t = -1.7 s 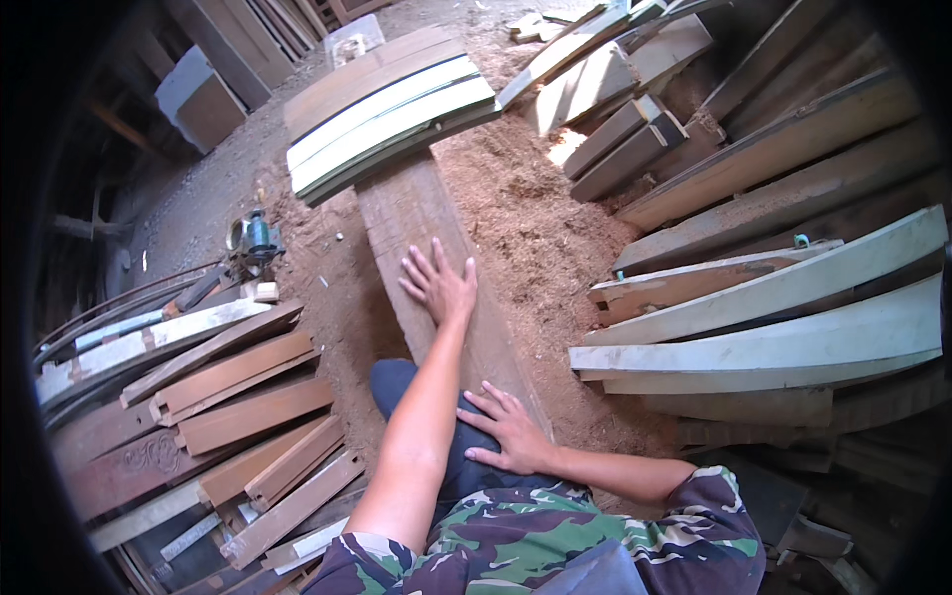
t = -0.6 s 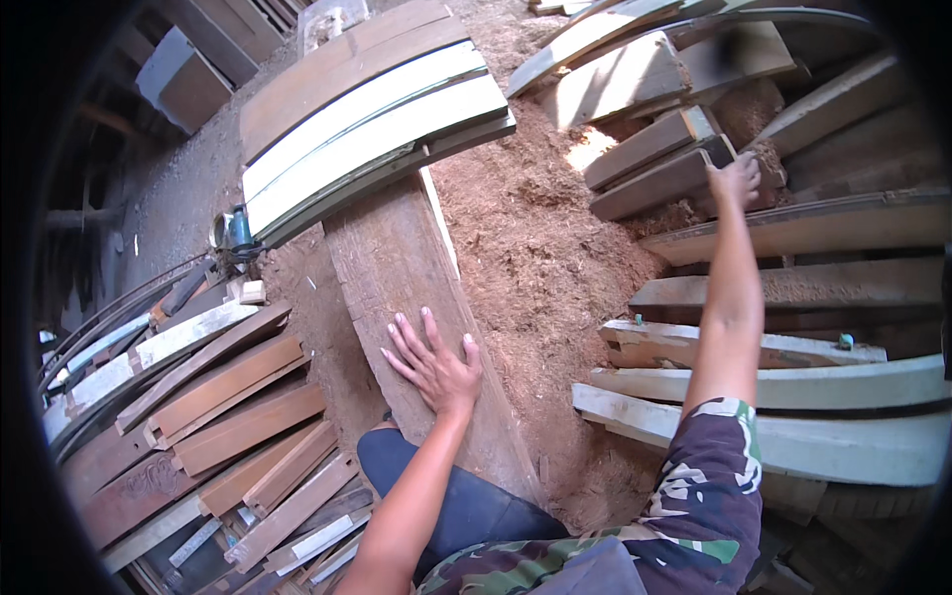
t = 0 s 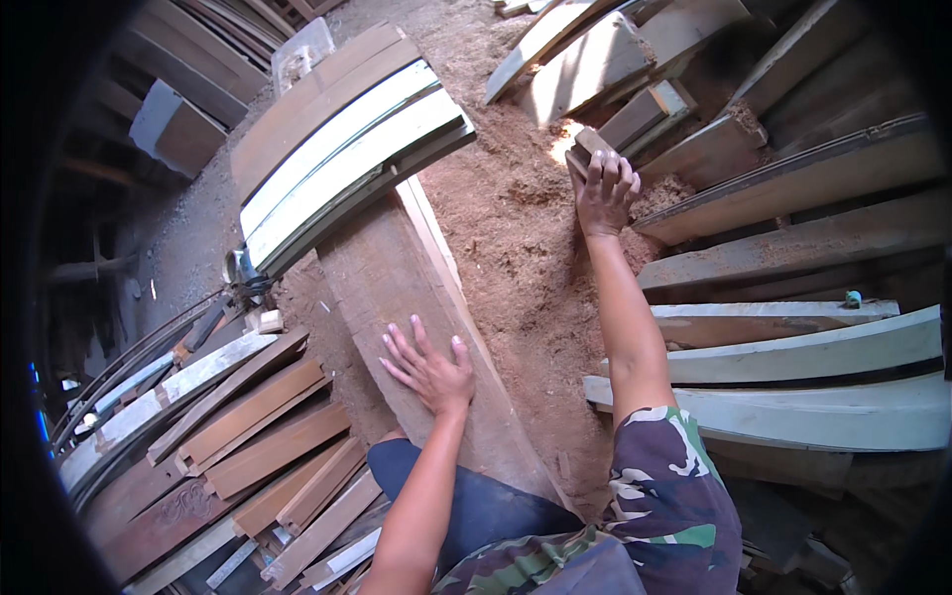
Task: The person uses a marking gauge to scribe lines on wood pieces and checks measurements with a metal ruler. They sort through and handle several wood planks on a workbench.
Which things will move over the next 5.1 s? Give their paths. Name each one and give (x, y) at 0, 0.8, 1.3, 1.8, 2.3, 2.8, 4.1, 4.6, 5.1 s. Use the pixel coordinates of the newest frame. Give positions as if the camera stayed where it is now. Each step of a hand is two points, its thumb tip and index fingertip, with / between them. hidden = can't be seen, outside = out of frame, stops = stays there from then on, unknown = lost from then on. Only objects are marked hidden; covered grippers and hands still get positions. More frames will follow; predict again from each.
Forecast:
short dark brown boards: (586, 161) (639, 167) (661, 152) (618, 177) stops
bundle of short white-painted boards: (364, 186) (364, 186) (364, 186) (348, 186) (459, 142) (611, 95) (562, 100) stops
bundle of short white boards with a green side: (339, 146) (339, 146) (339, 146) (339, 146) (339, 146) (339, 146) (590, 59) (582, 137) (582, 137)
short brown wood piece: (327, 119) (327, 119) (327, 119) (327, 119) (327, 119) (327, 119) (327, 119) (327, 119) (354, 118)
right hand: (577, 170)/(597, 151) (624, 185)/(655, 162) (646, 163)/(678, 139) (428, 120)/(443, 127) (602, 60)/(605, 66) (646, 54)/(700, 67) outside (458, 122)/(477, 123) (404, 69)/(423, 76)

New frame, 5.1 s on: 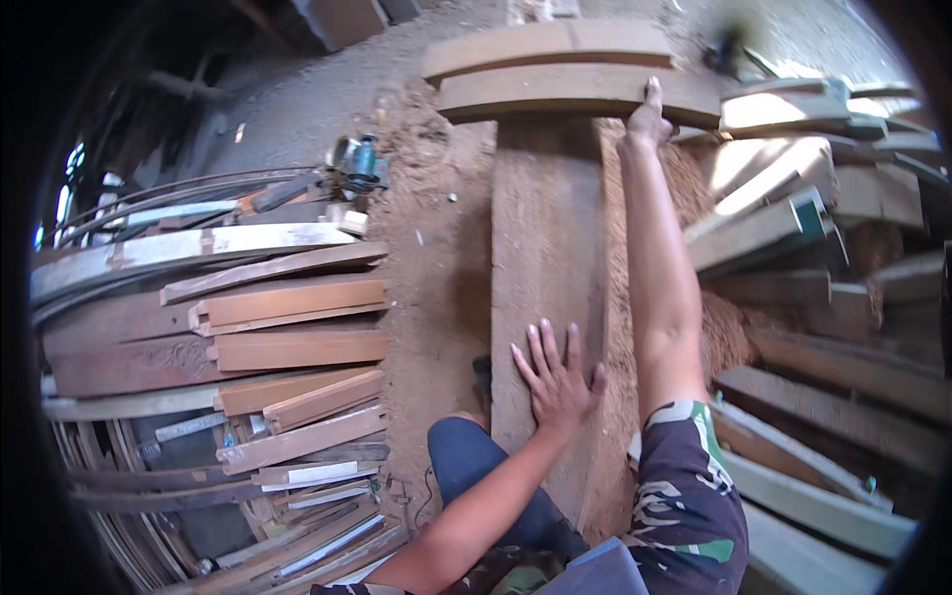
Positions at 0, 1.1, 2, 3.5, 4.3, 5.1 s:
short brown wood piece: (577, 94) (737, 298) stops
short brown wood piece: (546, 46) (546, 46) (609, 87) (696, 297) stops
long white-painted plank: (796, 558) (796, 558) (796, 558) (796, 558) (795, 593) hidden
left hand: (596, 366)/(567, 324) (587, 363)/(559, 321) (588, 371)/(561, 329) (487, 331)/(484, 304) (431, 464)/(435, 463) (420, 467)/(423, 465)
right hand: (648, 80)/(654, 94) (649, 242)/(671, 231) (675, 95)/(679, 115) (663, 473)/(670, 465) (820, 527)/(814, 540) unknown

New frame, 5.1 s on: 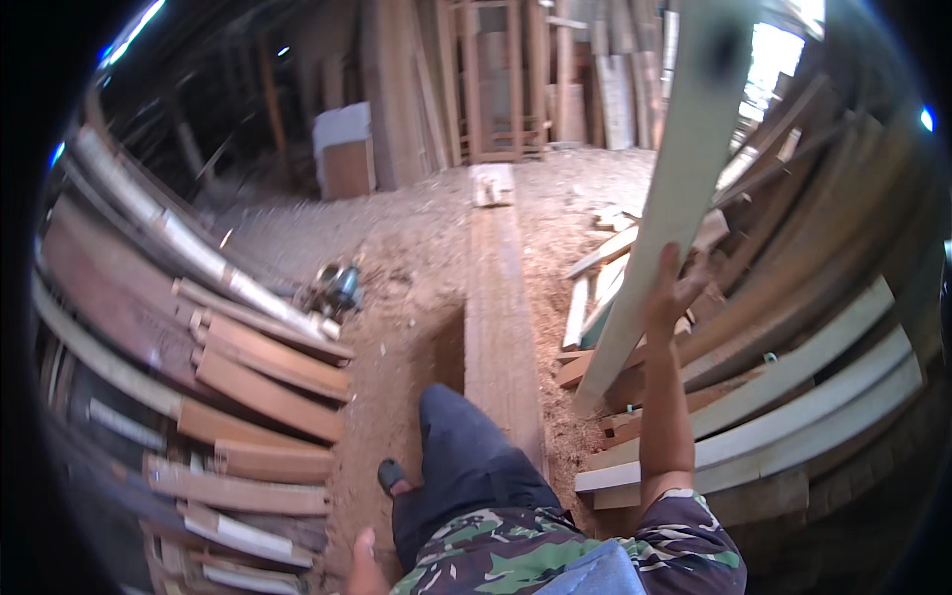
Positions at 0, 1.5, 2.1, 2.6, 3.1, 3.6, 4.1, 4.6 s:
long white-painted plank: (672, 208) (518, 341) (499, 359) (547, 348) (561, 332) (491, 344) (478, 337) (506, 341)
left hand: (370, 521)/(370, 527) (575, 474)/(580, 462) (502, 483)/(512, 461) (547, 485)/(531, 397) (570, 442)/(556, 364) (507, 431)/(475, 397) (497, 411)/(443, 359) (509, 422)/(471, 372)
right hand: (676, 243)/(671, 246) (542, 230)/(529, 239) (522, 308)/(494, 314) (550, 308)/(526, 290) (564, 299)/(527, 276) (526, 281)/(496, 279) (526, 299)/(492, 299) (523, 294)/(492, 290)

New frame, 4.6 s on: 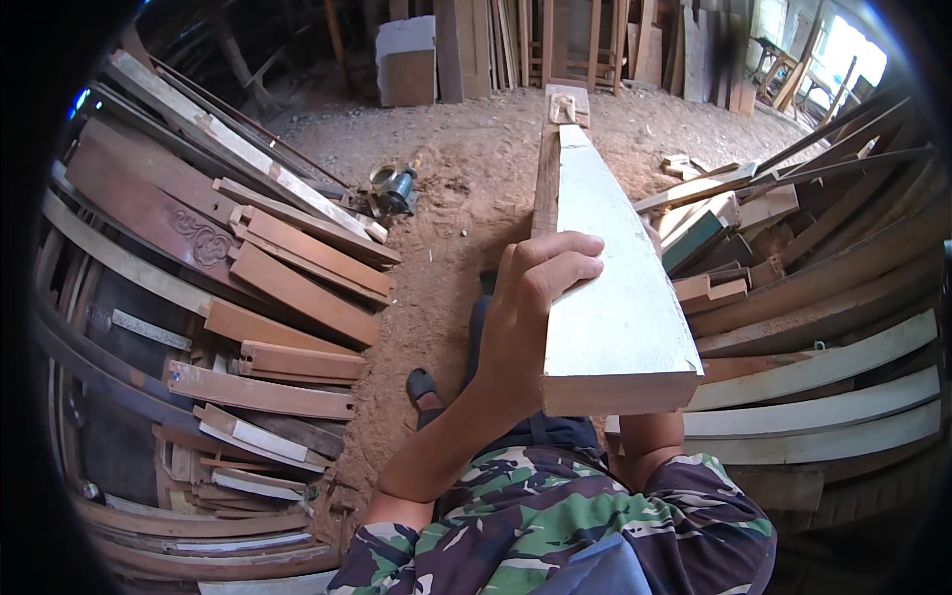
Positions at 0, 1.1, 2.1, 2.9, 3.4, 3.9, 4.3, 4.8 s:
long white-painted plank: (607, 245) (617, 259) (496, 286) (509, 313) (563, 305) (589, 290) (579, 301) (564, 300)
left hand: (618, 328)/(595, 259) (619, 354)/(624, 316) (480, 427)/(423, 403) (468, 414)/(446, 408) (529, 417)/(525, 415) (593, 425)/(591, 421) (562, 415)/(559, 420) (536, 406)/(542, 397)
right hand: (614, 209)/(584, 198) (645, 222)/(603, 207) (523, 255)/(518, 250) (553, 256)/(530, 255) (584, 260)/(556, 247) (613, 262)/(580, 249) (599, 268)/(573, 256) (596, 245)/(560, 241)

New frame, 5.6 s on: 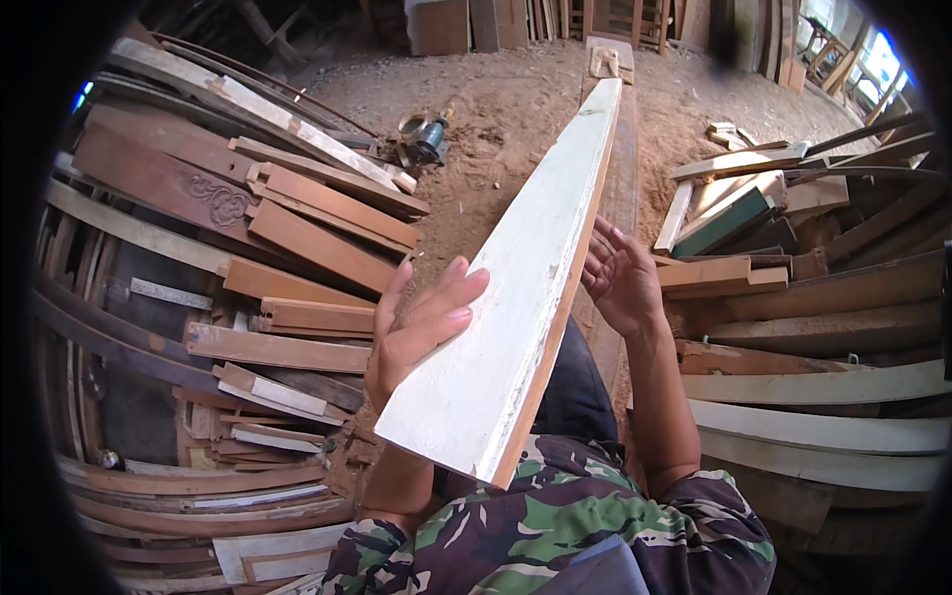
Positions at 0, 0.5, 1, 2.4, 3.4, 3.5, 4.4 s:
long white-painted plank: (533, 260) (659, 265) (680, 266) (569, 275) (592, 281) (593, 278) (611, 278)
left hand: (483, 338)/(461, 315) (641, 345)/(626, 277) (662, 323)/(618, 265) (537, 375)/(522, 364) (558, 412)/(568, 399) (559, 414)/(572, 402) (583, 402)/(599, 383)
right hand: (620, 228)/(587, 217) (650, 232)/(621, 217) (663, 213)/(639, 194) (656, 236)/(645, 209) (636, 255)/(632, 222) stops

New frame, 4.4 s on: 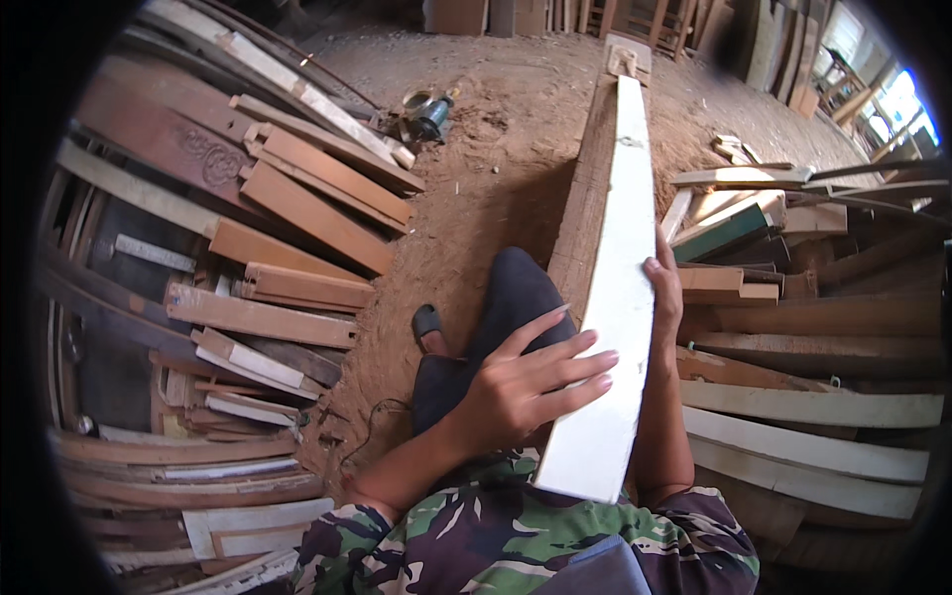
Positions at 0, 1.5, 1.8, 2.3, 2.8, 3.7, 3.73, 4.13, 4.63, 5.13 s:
long white-painted plank: (622, 275) (602, 264) (652, 275) (769, 384) (722, 406) (828, 342) (831, 345) (821, 372) (814, 348) (812, 344)
long white-painted plank: (811, 406) (811, 406) (811, 406) (811, 406) (811, 406) (811, 406) (811, 406) (811, 406) (811, 406) (878, 388)
left hand: (586, 398)/(605, 381) (540, 380)/(562, 353) (559, 379)/(583, 349) (551, 351)/(569, 326) (558, 352)/(575, 327) (519, 333)/(531, 311) (522, 332)/(534, 310) (542, 324)/(557, 304) (557, 318)/(574, 298) (523, 313)/(536, 292)
right hand: (650, 262)/(646, 222) (623, 248)/(591, 249) (689, 240)/(641, 239) (794, 390)/(768, 376) (732, 402)/(714, 381) (868, 339)/(857, 351) (871, 344)/(859, 356) (860, 373)/(847, 383) (858, 348)/(849, 363) (852, 396)/(878, 433)

